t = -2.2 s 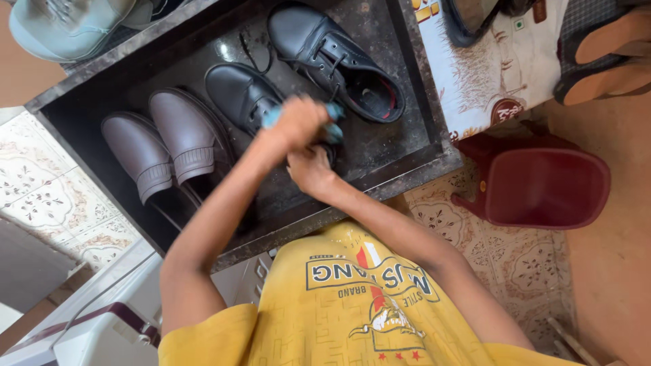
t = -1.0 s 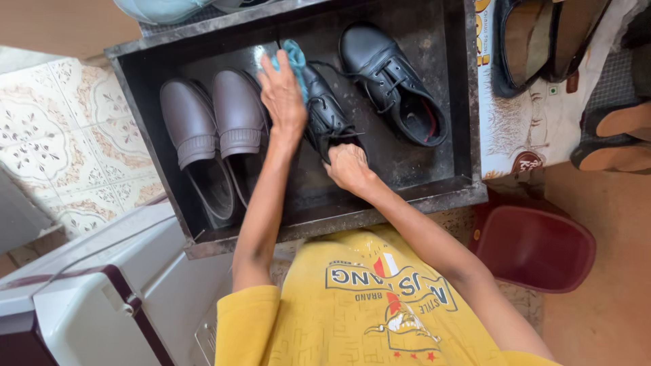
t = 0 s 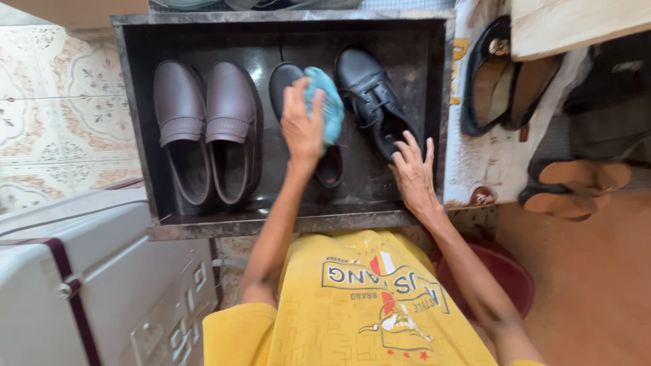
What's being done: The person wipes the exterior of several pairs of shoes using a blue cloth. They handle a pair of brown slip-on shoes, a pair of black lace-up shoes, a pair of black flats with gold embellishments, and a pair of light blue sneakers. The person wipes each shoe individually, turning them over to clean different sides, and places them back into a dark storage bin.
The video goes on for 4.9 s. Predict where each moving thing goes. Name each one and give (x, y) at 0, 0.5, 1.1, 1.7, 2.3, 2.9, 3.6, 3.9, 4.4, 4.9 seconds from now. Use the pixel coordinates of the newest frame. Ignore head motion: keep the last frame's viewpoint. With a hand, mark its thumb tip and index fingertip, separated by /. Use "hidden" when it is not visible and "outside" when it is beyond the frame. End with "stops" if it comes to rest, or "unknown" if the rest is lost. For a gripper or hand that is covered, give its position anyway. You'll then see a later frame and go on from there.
blue cloth: (323, 102) (413, 114) (366, 63) (404, 88) (390, 75) (380, 146) (385, 146) (365, 111) (387, 105) (368, 107)
black lace-up shoe: (376, 104) (384, 98) (396, 128) (404, 133) (386, 121) (361, 111) (372, 107) (365, 106) (369, 121) (365, 105)
left hand: (318, 93)/(309, 83) (416, 123)/(414, 110) (375, 59)/(365, 58) (401, 97)/(396, 91) (385, 75)/(378, 55) (391, 146)/(404, 154) (401, 175)/(414, 180) (391, 147)/(398, 148) (372, 101)/(379, 97) (392, 116)/(394, 103)
right hand: (390, 163)/(393, 154) (455, 129)/(426, 130) (454, 124)/(434, 149) (459, 132)/(432, 147) (360, 160)/(377, 141) (341, 159)/(356, 141) (350, 149)/(367, 130) (346, 155)/(358, 141) (339, 160)/(350, 154) (343, 151)/(353, 140)

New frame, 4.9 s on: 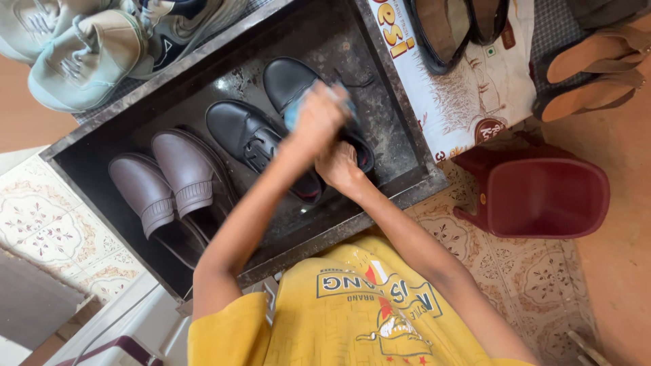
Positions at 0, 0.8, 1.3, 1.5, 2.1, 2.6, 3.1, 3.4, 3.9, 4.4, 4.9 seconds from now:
blue cloth: (313, 108) (257, 107) (294, 117) (227, 112) (308, 110) (272, 136) (267, 88) (281, 108) (269, 99) (255, 132) (216, 110)
black lace-up shoe: (256, 144) (256, 144) (275, 132) (279, 151) (260, 150) (227, 160) (265, 146) (265, 147) (258, 148) (276, 147) (275, 151)
black lace-up shoe: (310, 107) (307, 107) (314, 127) stops
left hand: (341, 105)/(338, 92) (263, 133)/(257, 114) (278, 140)/(285, 127) (247, 126)/(246, 115) (285, 133)/(279, 130) (268, 170)/(249, 149) (273, 182)/(249, 157) (270, 178)/(243, 156) (274, 177)/(244, 157) (275, 178)/(251, 153) (275, 172)/(255, 157)
right hand: (317, 154)/(323, 138) (324, 163)/(331, 142) (311, 199)/(311, 185) (319, 195)/(326, 187) (324, 155)/(330, 166) (293, 137)/(299, 109) (267, 119)/(267, 95) (273, 131)/(273, 111) (277, 136)/(279, 122) (272, 156)/(259, 135) (259, 132)/(224, 126)

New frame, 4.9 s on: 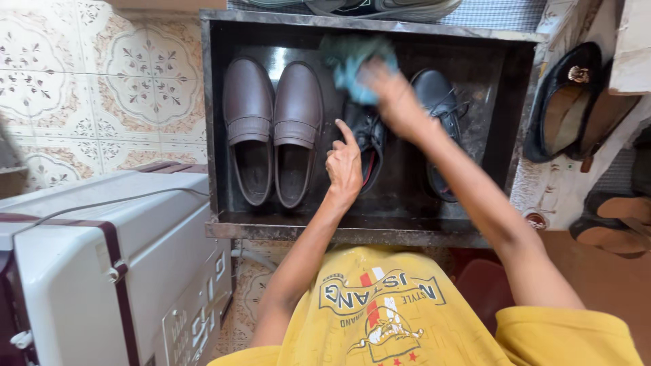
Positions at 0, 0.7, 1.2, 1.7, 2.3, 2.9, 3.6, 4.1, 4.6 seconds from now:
blue cloth: (358, 65) (415, 144) (391, 89) (440, 152) (392, 78) (477, 137) (468, 151) (451, 78) (462, 103)
black lace-up shoe: (364, 130) (388, 119) (404, 142) (426, 118) (439, 139) (418, 125) stops
black lace-up shoe: (439, 120) (439, 120) (439, 120) (439, 120) (439, 120) (453, 118) (446, 125) (450, 137) (461, 147)
left hand: (342, 149)/(338, 126) (404, 173)/(378, 123) (382, 95)/(388, 73) (431, 158)/(436, 146) (382, 80)/(384, 62) (468, 145)/(477, 117) (451, 128)/(467, 112) (452, 73)/(456, 66) (442, 115)/(453, 99)
right hand: (378, 105)/(356, 83) (427, 141)/(412, 133) (392, 191)/(398, 186) (459, 147)/(454, 155) (463, 159)/(449, 172) (437, 189)/(450, 178) (429, 191)/(434, 184) (423, 192)/(428, 187) (468, 172)/(466, 176)

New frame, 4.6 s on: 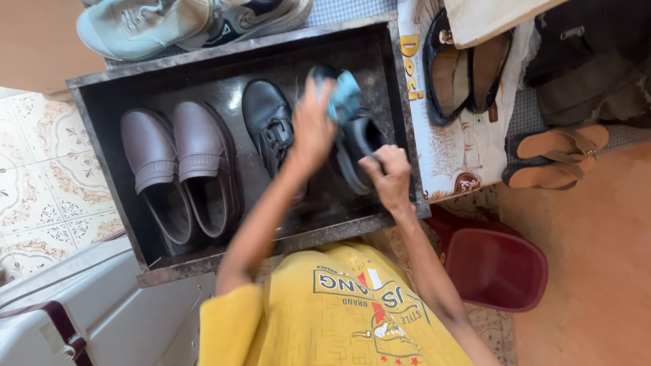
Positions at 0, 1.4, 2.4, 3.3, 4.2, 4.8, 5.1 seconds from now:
blue cloth: (343, 97) (349, 84) (317, 127) (272, 104) (284, 173) (292, 117) (272, 104)
black lace-up shoe: (273, 132) (273, 132) (287, 132) (291, 163) (297, 141) (312, 149) (306, 161)
black lace-up shoe: (351, 137) (377, 140) (349, 122) (349, 122) (349, 122) (348, 112) (337, 123)
left hand: (332, 112)/(333, 95) (336, 96)/(334, 68) (314, 153)/(327, 138) (289, 127)/(298, 123) (297, 167)/(284, 155) (310, 133)/(309, 108) (279, 110)/(271, 87)
right hand: (370, 157)/(374, 160) (427, 133)/(407, 141) (293, 201)/(296, 194) (285, 209)/(297, 202) (324, 180)/(341, 139) (340, 146)/(342, 144) (335, 160)/(334, 158)

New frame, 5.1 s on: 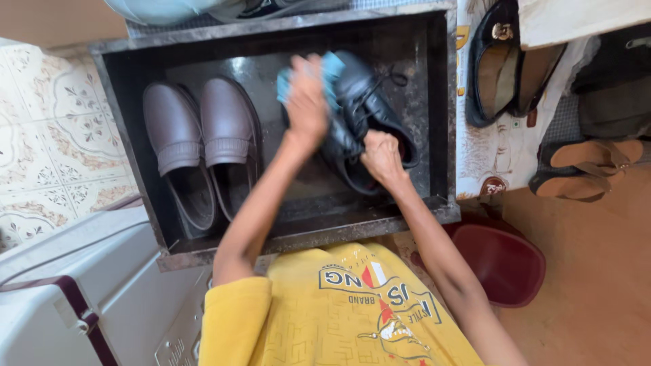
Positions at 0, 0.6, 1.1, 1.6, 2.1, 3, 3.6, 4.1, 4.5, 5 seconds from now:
blue cloth: (313, 79) (369, 72) (343, 76) (335, 122) (290, 113) (352, 164) (306, 109) (410, 150) (409, 140) (324, 95)
black lace-up shoe: (338, 144) (343, 147) (342, 155) (316, 134) (310, 172) (276, 175) (258, 252) stops
black lace-up shoe: (371, 107) (370, 116) (363, 121) (366, 105) (366, 95) (356, 95) (363, 117) (368, 108) (365, 107) (377, 125)
left hand: (319, 86)/(315, 61) (363, 71)/(375, 63) (370, 105)/(385, 98) (332, 132)/(336, 110) (290, 122)/(282, 103) (356, 176)/(362, 164) (302, 125)/(299, 100) (405, 166)/(420, 147) (404, 146)/(414, 139) (327, 90)/(323, 74)
right hand: (368, 146)/(367, 144) (369, 151)/(368, 146) (362, 153)/(360, 143) (365, 143)/(360, 126) (359, 138)/(354, 124) (364, 140)/(362, 128) (362, 175)/(372, 156) (421, 149)/(418, 153) (443, 113)/(426, 125) (428, 108)/(419, 135)

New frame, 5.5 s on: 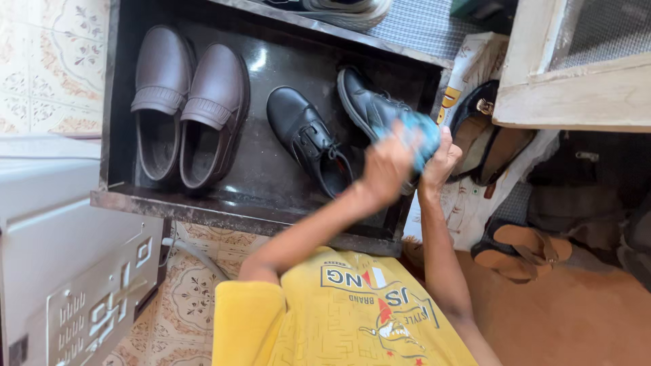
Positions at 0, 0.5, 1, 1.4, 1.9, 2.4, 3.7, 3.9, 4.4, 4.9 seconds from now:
blue cloth: (415, 138) (395, 105) (391, 106) (388, 104) (409, 153) (401, 110) (399, 112) (332, 119) (346, 122) (381, 121)
black lace-up shoe: (310, 140) (310, 140) (324, 157) (316, 155) (316, 142) (326, 166) (330, 169) (329, 164) (330, 167) (332, 174)
black lace-up shoe: (376, 114) (386, 144) (378, 148) (371, 153) (368, 132) (376, 155) (382, 153) (376, 139) (376, 145) (383, 156)
left hand: (397, 137)/(406, 120) (397, 129)/(403, 107) (385, 102)/(387, 101) (380, 113)/(389, 111) (405, 171)/(407, 170) (393, 111)/(406, 105) (376, 117)/(388, 109) (335, 132)/(346, 120) (344, 130)/(355, 120) (374, 124)/(387, 114)
right hand: (448, 130)/(429, 151) (365, 177)/(381, 167) (362, 178)/(362, 173) (350, 183)/(352, 176) (352, 180)/(353, 174) (356, 183)/(363, 169) (360, 169)/(361, 154) (363, 168)/(366, 148) (365, 173)/(365, 151) (363, 169)/(365, 157)

